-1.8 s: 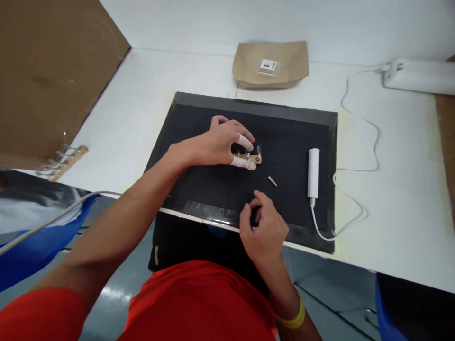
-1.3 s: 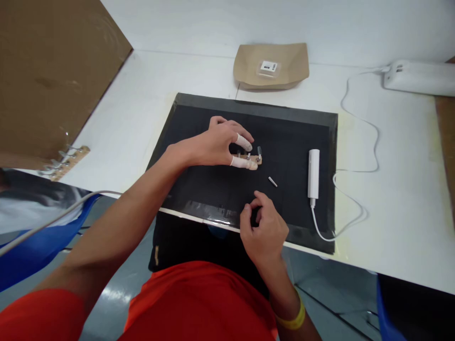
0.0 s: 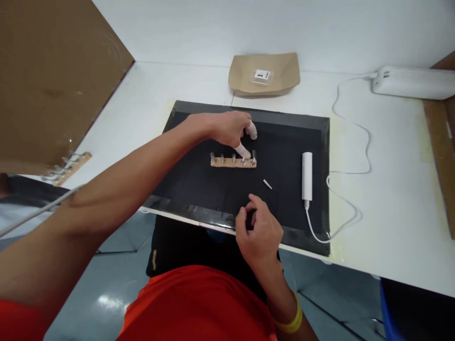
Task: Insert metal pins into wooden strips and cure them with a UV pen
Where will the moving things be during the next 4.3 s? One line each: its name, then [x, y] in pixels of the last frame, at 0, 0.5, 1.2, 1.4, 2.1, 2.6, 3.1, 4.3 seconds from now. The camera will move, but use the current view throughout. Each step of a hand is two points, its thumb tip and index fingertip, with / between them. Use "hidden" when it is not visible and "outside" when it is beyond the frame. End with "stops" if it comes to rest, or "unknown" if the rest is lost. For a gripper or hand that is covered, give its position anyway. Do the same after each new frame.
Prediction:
small clear plastic tip: [245, 156] [245, 156] [245, 156] [249, 156] [240, 134] [231, 130] [233, 130] [245, 157]
left hand: [248, 159]/[254, 139] [252, 144]/[251, 140] [251, 136]/[251, 133] [251, 153]/[253, 147] [238, 132]/[241, 135] [224, 135]/[230, 128] [229, 136]/[234, 131] [248, 155]/[247, 155]

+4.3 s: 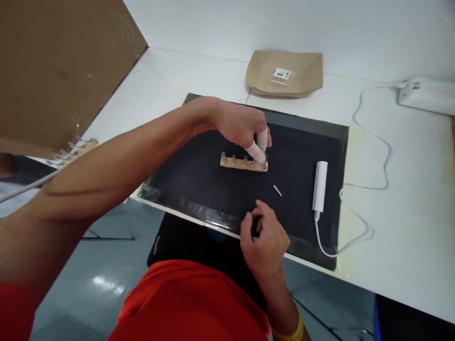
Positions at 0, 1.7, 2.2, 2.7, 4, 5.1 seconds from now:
small clear plastic tip: [267, 158] [267, 158] [266, 158] hidden hidden [263, 148]

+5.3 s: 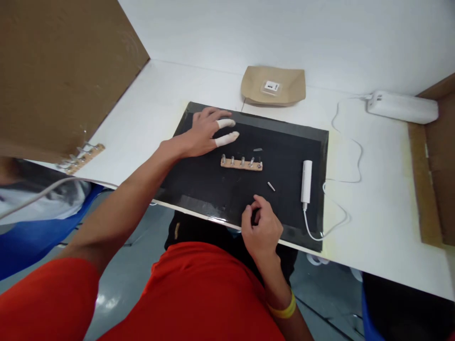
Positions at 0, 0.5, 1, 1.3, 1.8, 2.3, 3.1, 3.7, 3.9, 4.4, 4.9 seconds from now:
small clear plastic tip: [257, 150] [257, 150] [257, 150] [257, 150] [257, 150] [257, 150] [247, 132] [248, 144] [259, 160] stops
left hand: [236, 135]/[236, 128] [191, 148]/[196, 139] [257, 146]/[256, 141] [261, 151]/[258, 147] [258, 133]/[261, 134] [249, 123]/[249, 131] [247, 134]/[248, 135] [248, 143]/[248, 147] [255, 163]/[257, 165] [258, 166]/[260, 167] [259, 177]/[258, 171]

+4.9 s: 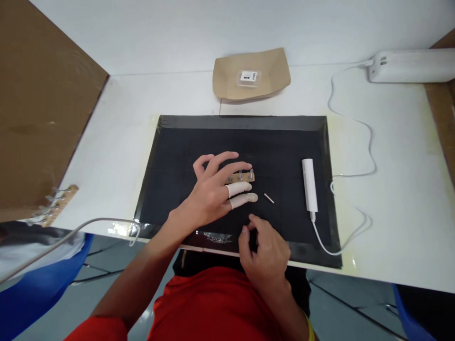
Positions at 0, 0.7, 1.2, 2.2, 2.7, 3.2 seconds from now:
white corded UV pen: [309, 185] [309, 185] [311, 183] [301, 280] [280, 281] [241, 300]
left hand: [252, 194]/[250, 187] [209, 205]/[185, 159] [192, 207]/[169, 175] [364, 242]/[354, 254] [343, 240]/[339, 273] [301, 262]/[305, 215]
right hand: [249, 226]/[247, 217] [266, 231]/[268, 218] [303, 183]/[321, 167] [308, 306]/[282, 288] [319, 333]/[286, 287] [298, 276]/[291, 259]

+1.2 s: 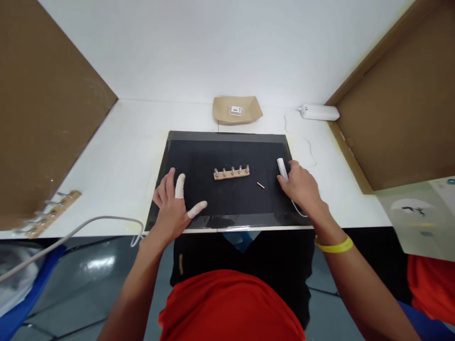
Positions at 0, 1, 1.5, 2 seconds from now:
white corded UV pen: [284, 173] [291, 219] [280, 226] [258, 243]
left hand: [204, 197]/[185, 171] [313, 183]/[313, 199] [307, 197]/[310, 219] [288, 210]/[285, 187]
right hand: [280, 174]/[288, 163] [296, 227]/[281, 224] [304, 233]/[283, 226] [288, 220]/[282, 215]

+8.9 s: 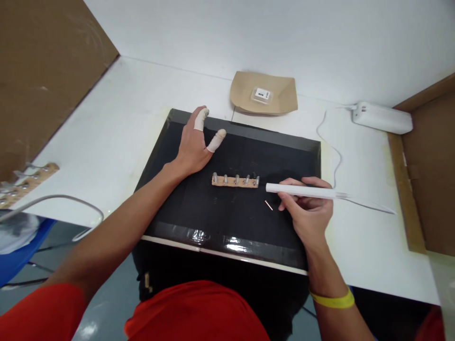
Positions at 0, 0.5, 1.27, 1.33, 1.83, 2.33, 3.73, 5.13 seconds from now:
white corded UV pen: [300, 191] [303, 189] [314, 191] [317, 189] [309, 194] [303, 196] [308, 198] [291, 233]
left hand: [223, 131]/[208, 107] [226, 141]/[209, 112] [180, 106]/[182, 93] [167, 100]/[171, 89] [142, 96]/[158, 89] [161, 107]/[166, 96] [81, 84]/[144, 87] [108, 91]/[143, 94]
right hand: [277, 191]/[304, 182] [280, 188]/[307, 175] [288, 191]/[317, 178] [291, 191]/[321, 180] [279, 192]/[313, 174] [277, 194]/[306, 170] [279, 195]/[315, 178] [265, 215]/[273, 217]

